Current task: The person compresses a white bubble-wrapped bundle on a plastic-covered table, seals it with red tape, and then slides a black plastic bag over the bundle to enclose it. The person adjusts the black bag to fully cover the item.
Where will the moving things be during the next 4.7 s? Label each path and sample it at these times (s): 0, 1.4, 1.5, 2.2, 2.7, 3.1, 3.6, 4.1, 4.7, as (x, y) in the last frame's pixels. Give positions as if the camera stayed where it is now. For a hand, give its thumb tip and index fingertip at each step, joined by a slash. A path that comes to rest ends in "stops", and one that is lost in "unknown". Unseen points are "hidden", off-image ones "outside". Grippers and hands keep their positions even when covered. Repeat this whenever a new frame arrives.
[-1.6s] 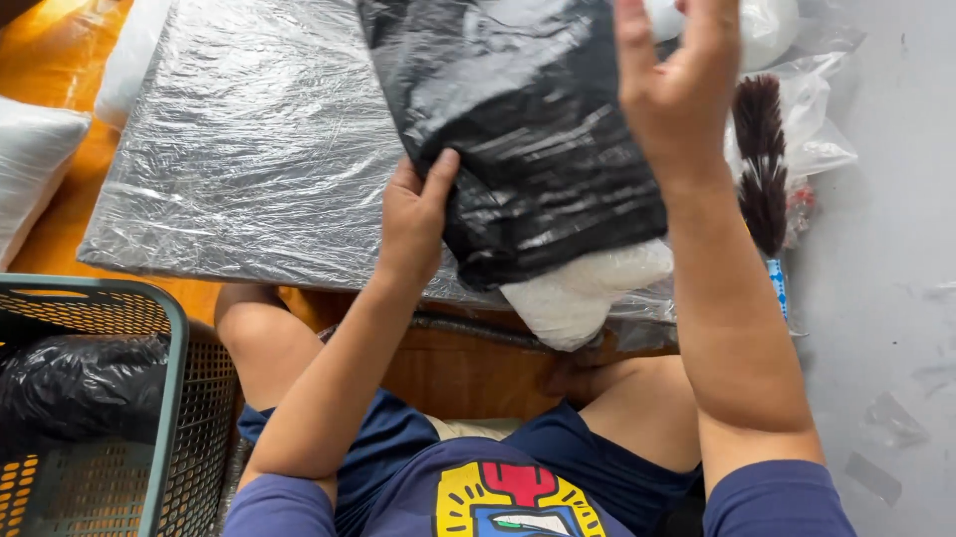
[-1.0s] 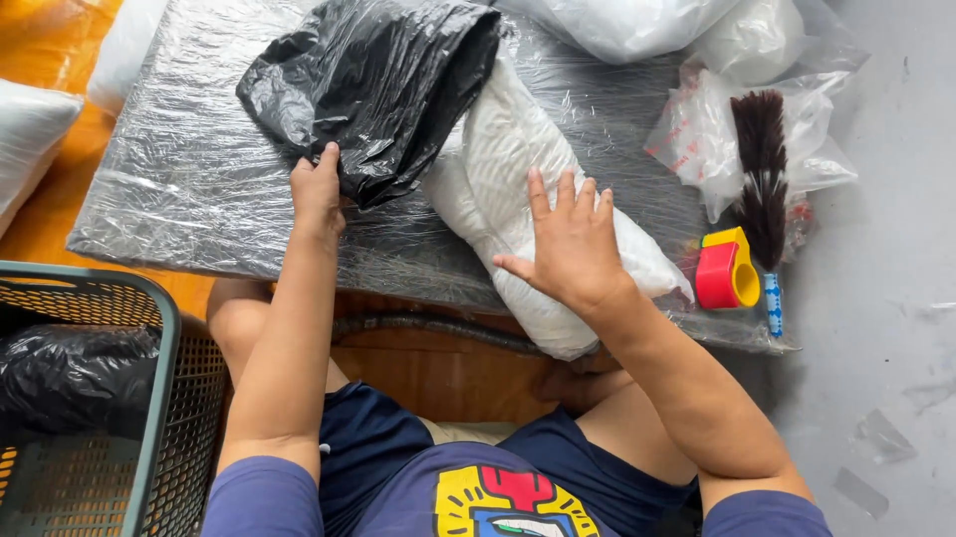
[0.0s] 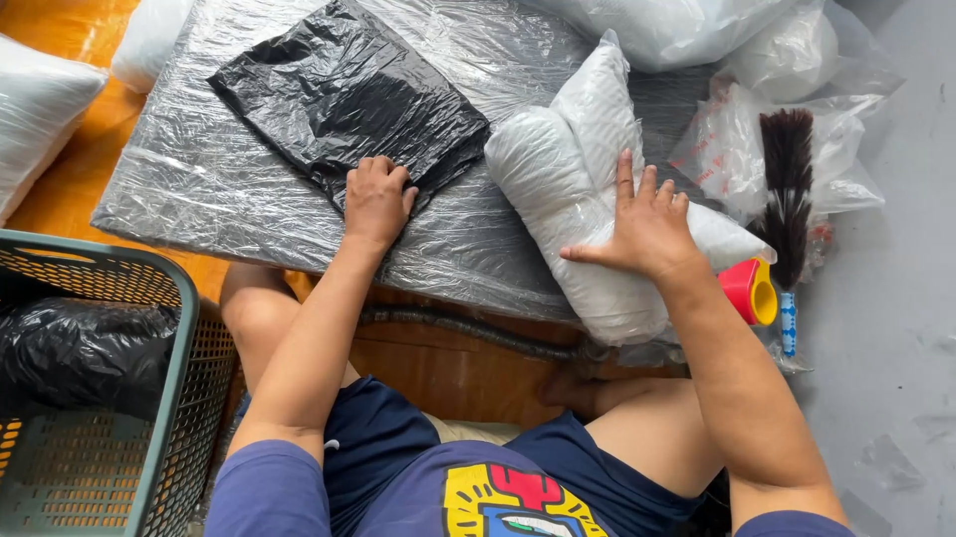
black plastic bag: (351, 107) (417, 138) (415, 131) (420, 111) (435, 99) (452, 104) (665, 77) (726, 91) (681, 92)
white wrapped bundle: (590, 201) (541, 308) (537, 303) (528, 298) (530, 302) (531, 303) (585, 252) (613, 282) (581, 277)
left hand: (414, 194)/(402, 186) (446, 204)/(444, 198) (448, 205)/(446, 198) (447, 183)/(453, 182) (459, 179)/(460, 178) (484, 212)/(485, 202) (577, 199)/(587, 190) (626, 254)/(630, 237) (568, 179)/(539, 99)
right hand: (559, 261)/(631, 155) (596, 356)/(592, 231) (587, 349)/(590, 230) (545, 323)/(583, 224) (534, 332)/(577, 235) (533, 332)/(595, 231) (537, 261)/(649, 213) (754, 197)/(777, 140) (721, 195)/(746, 142)

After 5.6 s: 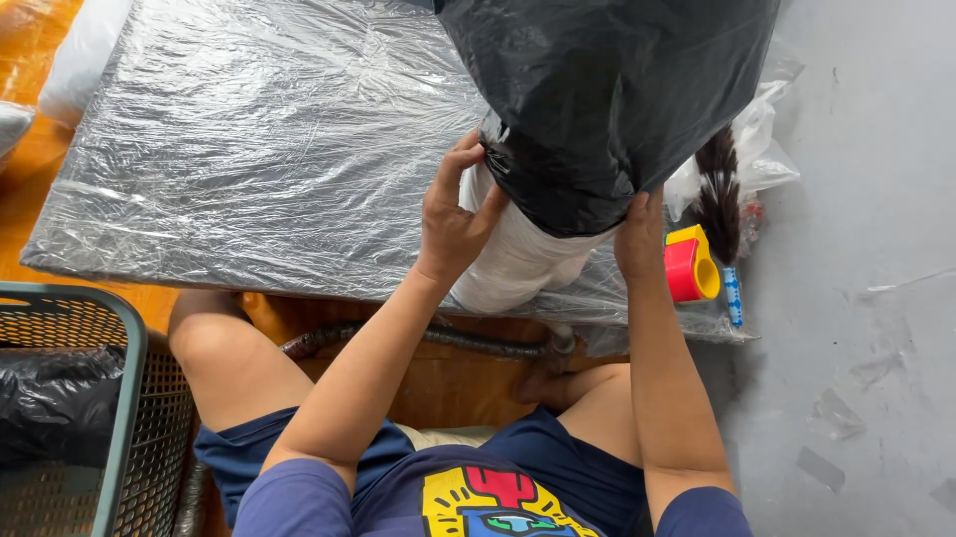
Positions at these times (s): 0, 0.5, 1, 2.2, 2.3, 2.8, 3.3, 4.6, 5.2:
black plastic bag: (605, 101) (593, 108) (601, 113) (496, 96) (499, 91) (488, 105) (500, 111) (620, 108) (647, 99)
white wrapped bundle: (523, 261) (523, 268) (528, 271) (498, 267) (494, 266) (496, 279) (481, 289) (481, 273) (553, 251)
left hand: (507, 182)/(488, 153) (526, 223)/(479, 152) (557, 265)/(486, 116) (384, 130)/(424, 88) (396, 114)/(426, 92) (502, 243)/(390, 124) (487, 248)/(376, 121) (467, 219)/(426, 119) (549, 215)/(505, 146)
right hand: (654, 188)/(659, 148) (632, 200)/(642, 156) (619, 229)/(641, 167) (515, 242)/(600, 162) (511, 246)/(598, 163) (514, 235)/(583, 157) (585, 252)/(582, 171) (649, 192)/(611, 165) (658, 197)/(623, 169)

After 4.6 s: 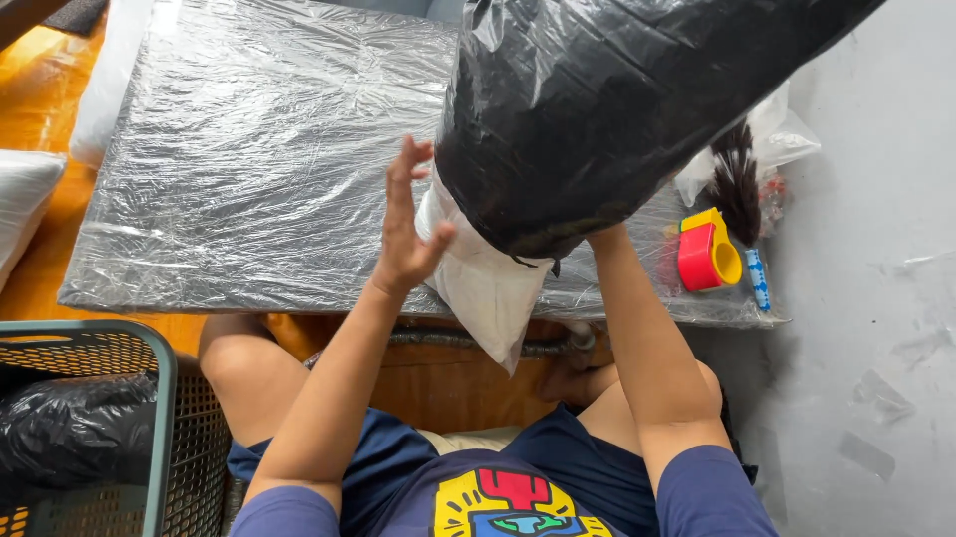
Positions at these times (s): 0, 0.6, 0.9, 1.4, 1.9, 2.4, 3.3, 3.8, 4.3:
black plastic bag: (612, 104) (640, 93) (541, 99) (549, 87) (554, 90) (562, 91) (561, 99) stops
white wrapped bundle: (485, 283) (556, 255) (529, 262) (550, 253) (553, 255) (556, 254) (550, 263) (546, 270) (545, 269)
left hand: (465, 233)/(416, 136) (546, 222)/(495, 156) (511, 230)/(477, 194) (557, 253)/(517, 195) (579, 257)/(537, 199) (547, 216)/(511, 167) (537, 196)/(505, 165) (544, 216)/(511, 188) (543, 143)/(477, 154)
right hand: (650, 188)/(609, 163) (662, 190)/(626, 163) (595, 176)/(585, 199) (558, 159)/(542, 138) (563, 157)/(561, 154) (553, 164)/(548, 145) (594, 188)/(613, 152) (564, 207)/(583, 187) (625, 151)/(613, 177)

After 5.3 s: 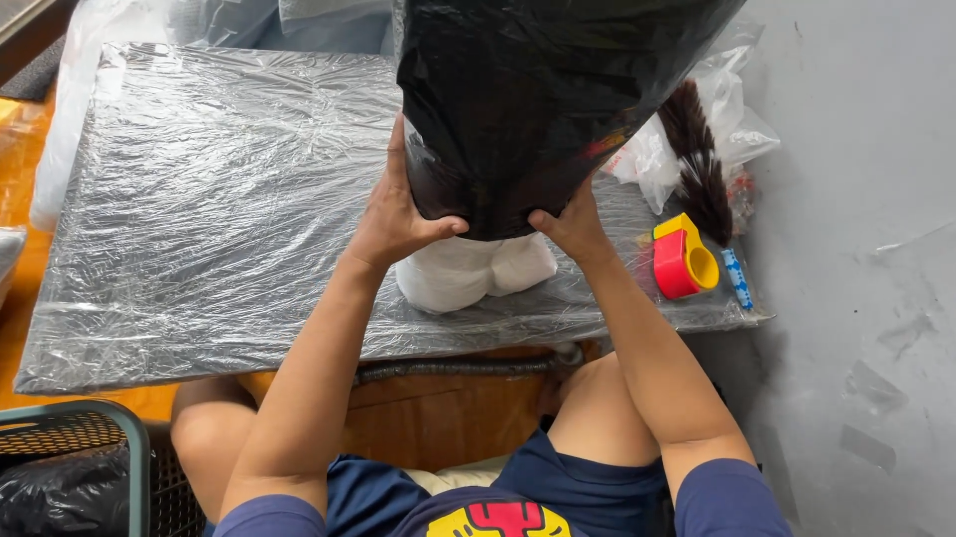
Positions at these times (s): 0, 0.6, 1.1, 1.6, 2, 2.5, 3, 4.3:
black plastic bag: (530, 104) (512, 112) (509, 110) (506, 107) (458, 116) (438, 120) (447, 124) (435, 129)
white wrapped bundle: (471, 268) (467, 272) (468, 279) (468, 265) (461, 287) (481, 274) (490, 277) (471, 287)
left hand: (477, 231)/(397, 104) (455, 249)/(384, 141) (453, 257)/(386, 158) (444, 233)/(392, 164) (443, 278)/(384, 234) (484, 255)/(421, 221) (493, 256)/(429, 211) (408, 201)/(383, 204)
right hand: (523, 217)/(570, 138) (499, 239)/(533, 165) (499, 253)/(518, 188) (508, 210)/(535, 162) (513, 185)/(506, 213) (497, 197)/(497, 177) (505, 196)/(506, 194) (479, 220)/(500, 180)

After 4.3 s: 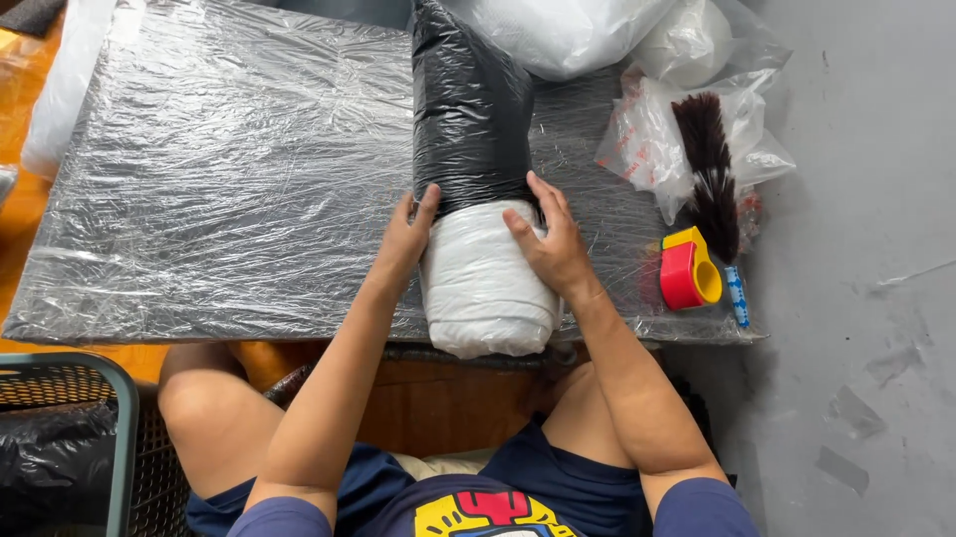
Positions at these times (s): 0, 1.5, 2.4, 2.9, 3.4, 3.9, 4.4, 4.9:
black plastic bag: (471, 112) (534, 126) (389, 121) (448, 126) (435, 134) (447, 139) (493, 132) (498, 135)
white wrapped bundle: (487, 276) (489, 273) (457, 307) (465, 271) (459, 282) (478, 282) (524, 277) (530, 276)
left hand: (436, 182)/(404, 183) (510, 237)/(414, 130) (379, 220)/(391, 199) (387, 209)/(386, 202) (415, 241)/(368, 213) (439, 241)/(394, 216) (522, 264)/(485, 226) (533, 261)/(494, 224)
right hand: (506, 209)/(528, 172) (505, 253)/(578, 170) (522, 217)/(527, 170) (524, 209)/(511, 202) (504, 220)/(511, 201) (532, 213)/(541, 188) (539, 208)/(542, 194) (546, 204)/(548, 201)

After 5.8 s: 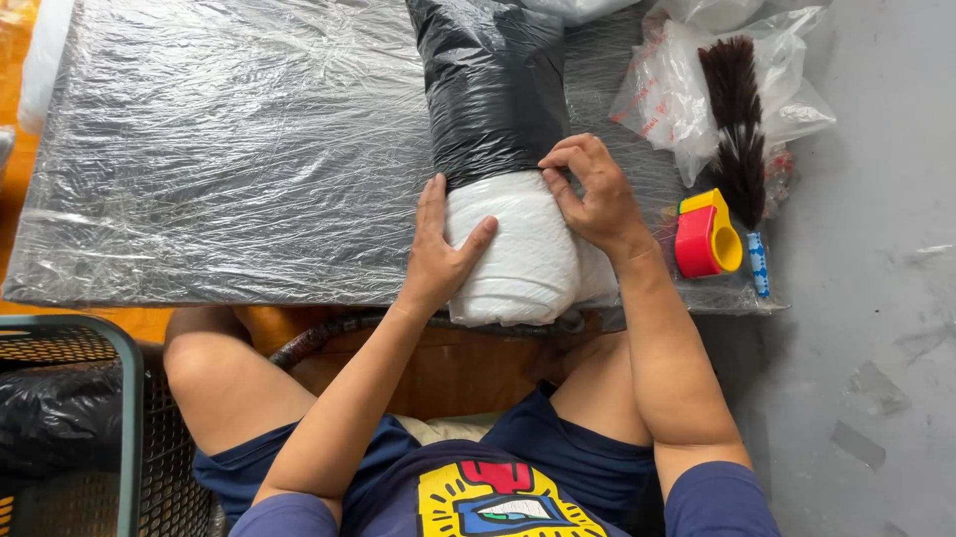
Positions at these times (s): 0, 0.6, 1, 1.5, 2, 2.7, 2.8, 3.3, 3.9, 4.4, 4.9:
black plastic bag: (493, 90) (493, 94) (490, 93) (490, 92) (471, 76) (475, 89) (475, 85) (471, 90) (543, 86) (522, 89) (525, 103)
white wrapped bundle: (514, 246) (517, 254) (503, 260) (510, 252) (484, 227) (493, 234) (499, 239) (499, 250) (500, 264) (473, 263) (475, 265)
left hand: (496, 227)/(439, 176) (511, 219)/(462, 186) (466, 180)/(439, 187) (477, 168)/(435, 163) (429, 165)/(429, 157) (452, 181)/(449, 187) (451, 181)/(445, 191) (416, 123)/(423, 151) (478, 154)/(410, 43) (484, 212)/(407, 49) (479, 232)/(397, 82)
right hand: (544, 169)/(542, 165) (526, 220)/(537, 175) (515, 225)/(523, 177) (548, 212)/(555, 162) (545, 179)/(544, 150) (497, 302)/(509, 207) (530, 301)/(522, 196) (520, 213)/(519, 156) (586, 163)/(604, 92) (510, 227)/(585, 122) (514, 233)/(535, 173)

